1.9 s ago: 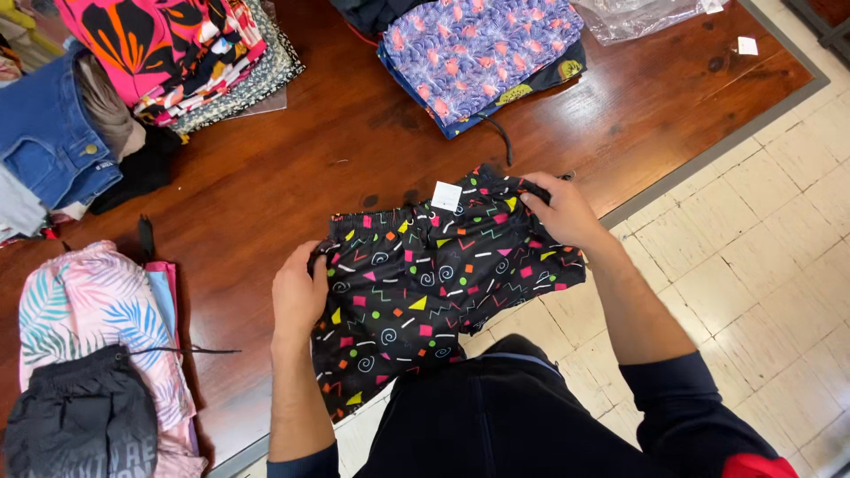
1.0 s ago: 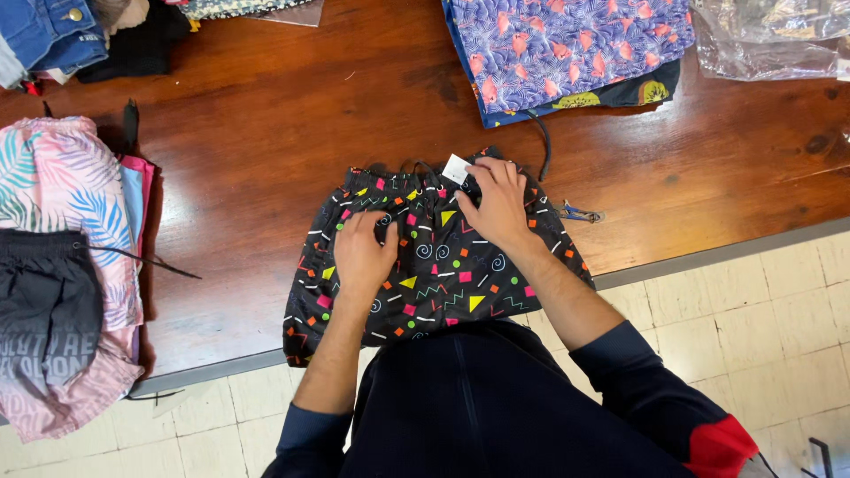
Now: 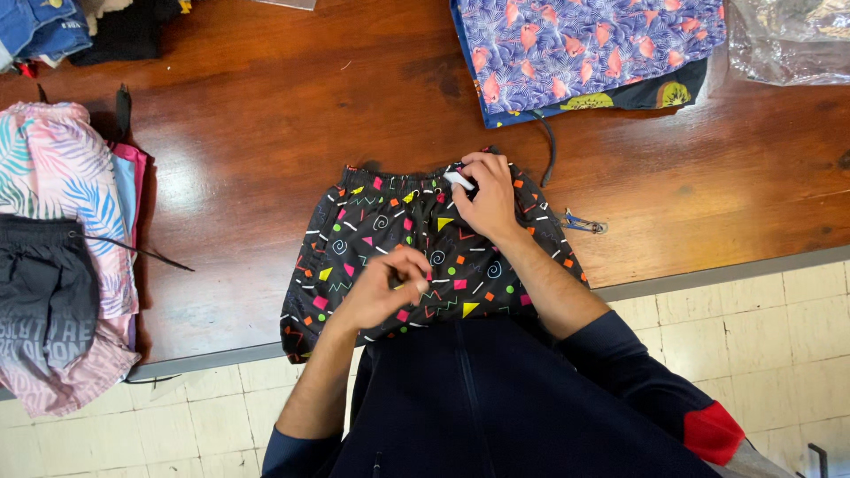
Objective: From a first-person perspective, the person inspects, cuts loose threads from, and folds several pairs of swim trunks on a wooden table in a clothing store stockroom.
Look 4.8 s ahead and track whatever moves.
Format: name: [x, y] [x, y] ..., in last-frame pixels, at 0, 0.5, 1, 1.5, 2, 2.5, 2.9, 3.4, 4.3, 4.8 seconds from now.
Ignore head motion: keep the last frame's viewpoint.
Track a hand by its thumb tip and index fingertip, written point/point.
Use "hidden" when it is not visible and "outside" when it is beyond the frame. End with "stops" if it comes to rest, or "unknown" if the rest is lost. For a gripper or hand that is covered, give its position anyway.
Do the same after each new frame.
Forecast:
black swim trunks with colorful geometric print: [432, 252] [427, 261] [441, 277] [431, 294] [425, 287] [411, 291] [420, 291] [432, 302] [435, 319] [434, 314]
left hand: [423, 281]/[425, 265] [427, 198]/[423, 175] [426, 238]/[419, 234] [401, 278]/[407, 277] [382, 256]/[373, 266] [346, 249]/[316, 275] [338, 262]/[301, 287] [399, 279]/[403, 285] [366, 305]/[362, 311] [393, 318]/[379, 328]
right hand: [453, 185]/[464, 184] [434, 203]/[437, 183] [458, 230]/[433, 204] [473, 258]/[442, 245] [471, 245]/[445, 231] [440, 258]/[455, 259] [494, 249]/[483, 253] [477, 287]/[455, 253] [504, 278]/[503, 267] [500, 297]/[459, 235]

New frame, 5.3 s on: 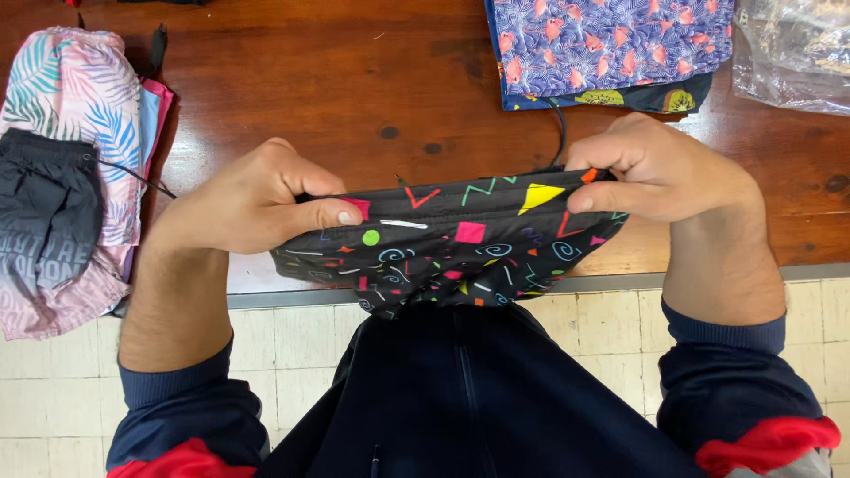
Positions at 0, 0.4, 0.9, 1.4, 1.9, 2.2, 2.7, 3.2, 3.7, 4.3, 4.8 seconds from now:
black swim trunks with colorful geometric print: [452, 242] [450, 235] [460, 220] [442, 224] [425, 201] [427, 211] [419, 220] [442, 193] [442, 200] [440, 192] [438, 200]
left hand: [357, 214]/[294, 217] [319, 210]/[264, 222] [335, 179]/[319, 198] [393, 158]/[371, 186] [342, 146]/[282, 169] [385, 146]/[332, 165] [425, 112]/[406, 117] [432, 208]/[429, 187] [439, 205]/[439, 203] [420, 189]/[424, 185] [418, 209]/[421, 204]
right hand: [570, 206]/[579, 203] [603, 202]/[622, 193] [600, 182]/[613, 183] [481, 194]/[479, 185] [565, 185]/[555, 177] [536, 207]/[538, 200] [461, 199]/[449, 181] [472, 184]/[472, 161] [472, 201]/[469, 179] [452, 191]/[459, 172] [466, 183]/[501, 148]

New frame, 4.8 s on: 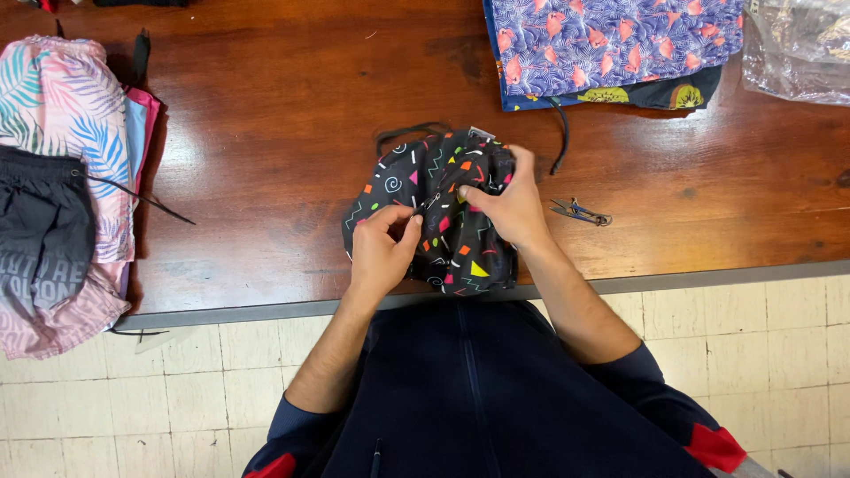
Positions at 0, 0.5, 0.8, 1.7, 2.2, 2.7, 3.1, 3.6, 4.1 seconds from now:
black swim trunks with colorful geometric print: [436, 210] [438, 198] [437, 200] [444, 230] [463, 179] [456, 182] [470, 215] [539, 335] [619, 460]
left hand: [416, 220]/[419, 215] [426, 222]/[434, 215] [424, 220]/[436, 214] [480, 153]/[481, 123] [465, 62]/[454, 99] [428, 202]/[407, 187] [479, 308]/[483, 294] [577, 471]/[582, 433] outside
right hand: [465, 192]/[500, 155] [440, 222]/[453, 205] [453, 216]/[453, 206] [484, 177]/[484, 177] [467, 206]/[472, 225] [477, 257]/[462, 252] [466, 296]/[457, 285] [554, 412]/[533, 406] [613, 445]/[602, 429]

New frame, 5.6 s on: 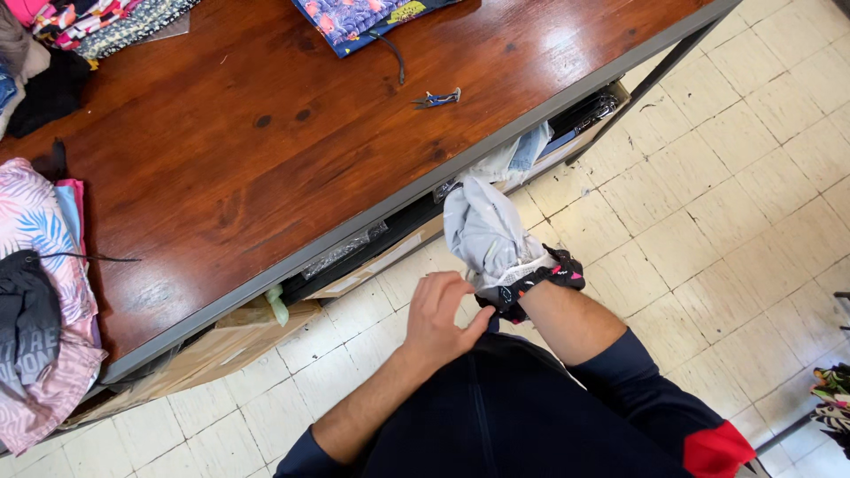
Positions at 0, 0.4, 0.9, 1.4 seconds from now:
black swim trunks with colorful geometric print: [505, 252] [498, 256] [448, 272] [410, 280]
left hand: [495, 312]/[474, 289] [450, 288]/[453, 295] [364, 269]/[348, 297] [406, 283]/[387, 304]
right hand: [470, 187]/[471, 187] [457, 227]/[453, 233] [560, 179]/[551, 179] [443, 267]/[430, 224]

